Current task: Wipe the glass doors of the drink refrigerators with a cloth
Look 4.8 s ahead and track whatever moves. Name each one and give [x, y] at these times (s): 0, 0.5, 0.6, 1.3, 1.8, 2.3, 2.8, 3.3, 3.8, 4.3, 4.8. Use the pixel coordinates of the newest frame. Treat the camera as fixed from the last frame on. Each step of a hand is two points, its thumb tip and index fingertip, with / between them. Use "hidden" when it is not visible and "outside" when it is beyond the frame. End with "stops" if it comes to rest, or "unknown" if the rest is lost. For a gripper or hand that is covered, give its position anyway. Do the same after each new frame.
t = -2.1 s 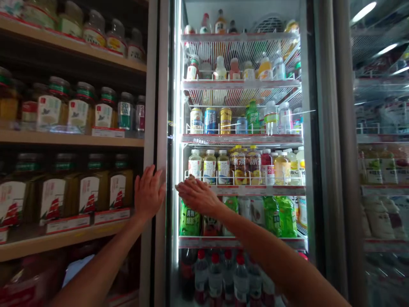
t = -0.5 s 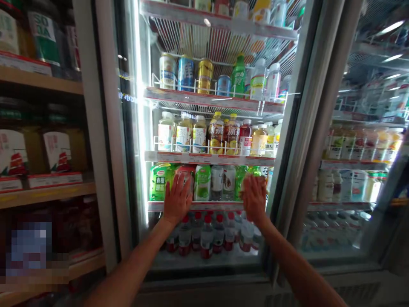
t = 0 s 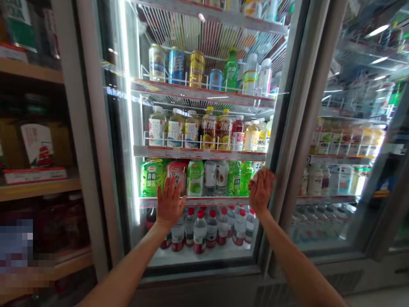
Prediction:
small beige cloth: [259, 178] [251, 196] [246, 183] [196, 203] [166, 200] [136, 203] [183, 204] [201, 209] [209, 198] [219, 196] [243, 196]
left hand: [184, 196]/[181, 181] [182, 200]/[181, 184] [182, 201]/[181, 186] [161, 213]/[163, 196] [138, 217]/[141, 199] [114, 222]/[112, 203] [143, 215]/[144, 197] [171, 207]/[176, 191] [182, 193]/[186, 176] [185, 191]/[187, 176] [185, 190]/[187, 175]
right hand: [254, 185]/[260, 172] [241, 202]/[246, 190] [235, 192]/[239, 178] [192, 213]/[181, 202] [165, 215]/[152, 207] [134, 218]/[117, 210] [178, 216]/[166, 208] [199, 216]/[186, 209] [207, 207]/[195, 200] [218, 201]/[208, 192] [238, 199]/[236, 186]

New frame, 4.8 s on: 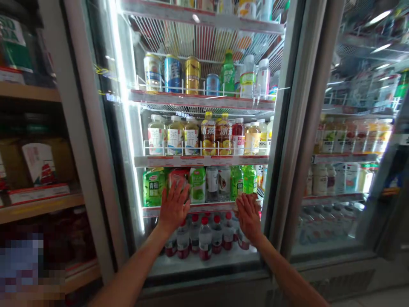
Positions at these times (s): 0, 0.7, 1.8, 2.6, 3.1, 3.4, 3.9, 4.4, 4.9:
small beige cloth: [247, 203] [268, 174] [233, 171] [187, 168] [155, 159] [132, 189] [138, 150] [192, 137] [221, 134]
left hand: [188, 200]/[189, 185] [189, 200]/[189, 185] [188, 202]/[188, 186] [148, 203]/[149, 186] [117, 204]/[114, 187] [105, 205]/[100, 186] [106, 184]/[101, 164] [146, 163]/[144, 144] [177, 154]/[176, 136]
right hand: [241, 205]/[239, 193] [266, 179]/[272, 166] [225, 179]/[224, 165] [179, 187]/[169, 175] [146, 185]/[133, 174] [128, 205]/[111, 199] [133, 173]/[118, 165] [182, 154]/[173, 140] [214, 151]/[209, 136]

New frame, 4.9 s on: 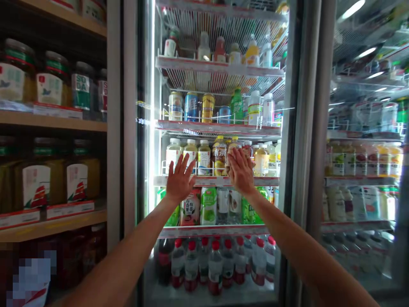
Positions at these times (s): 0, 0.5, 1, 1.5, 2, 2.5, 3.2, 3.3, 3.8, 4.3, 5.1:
small beige cloth: [235, 159] [258, 158] [277, 165] [227, 156] [218, 151] [223, 151] [171, 123] [157, 117] [198, 134] [201, 149] [193, 157]
left hand: [195, 175]/[196, 160] [196, 175]/[196, 159] [196, 176]/[196, 160] [201, 174]/[204, 159] [218, 159]/[223, 150] [221, 156]/[227, 144] [179, 130]/[179, 119] [168, 122]/[164, 112] [202, 139]/[205, 131] [204, 155]/[210, 146] [195, 164]/[200, 153]
right hand: [229, 173]/[224, 160] [251, 172]/[250, 158] [276, 170]/[278, 157] [228, 159]/[228, 142] [255, 151]/[258, 137] [256, 153]/[258, 141] stops

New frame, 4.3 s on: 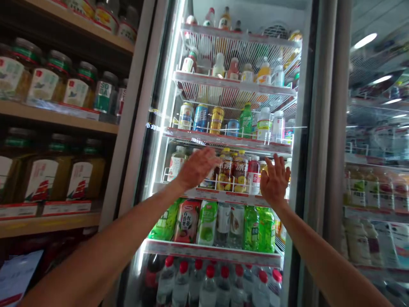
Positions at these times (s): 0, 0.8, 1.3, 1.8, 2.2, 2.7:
small beige cloth: [206, 159] [196, 167] [209, 184] [197, 197] [207, 180] [227, 176]
left hand: [208, 166]/[215, 158] [197, 174]/[204, 164] [201, 188]/[210, 176] [191, 198]/[201, 189] [204, 185]/[214, 176] [221, 177]/[232, 170]

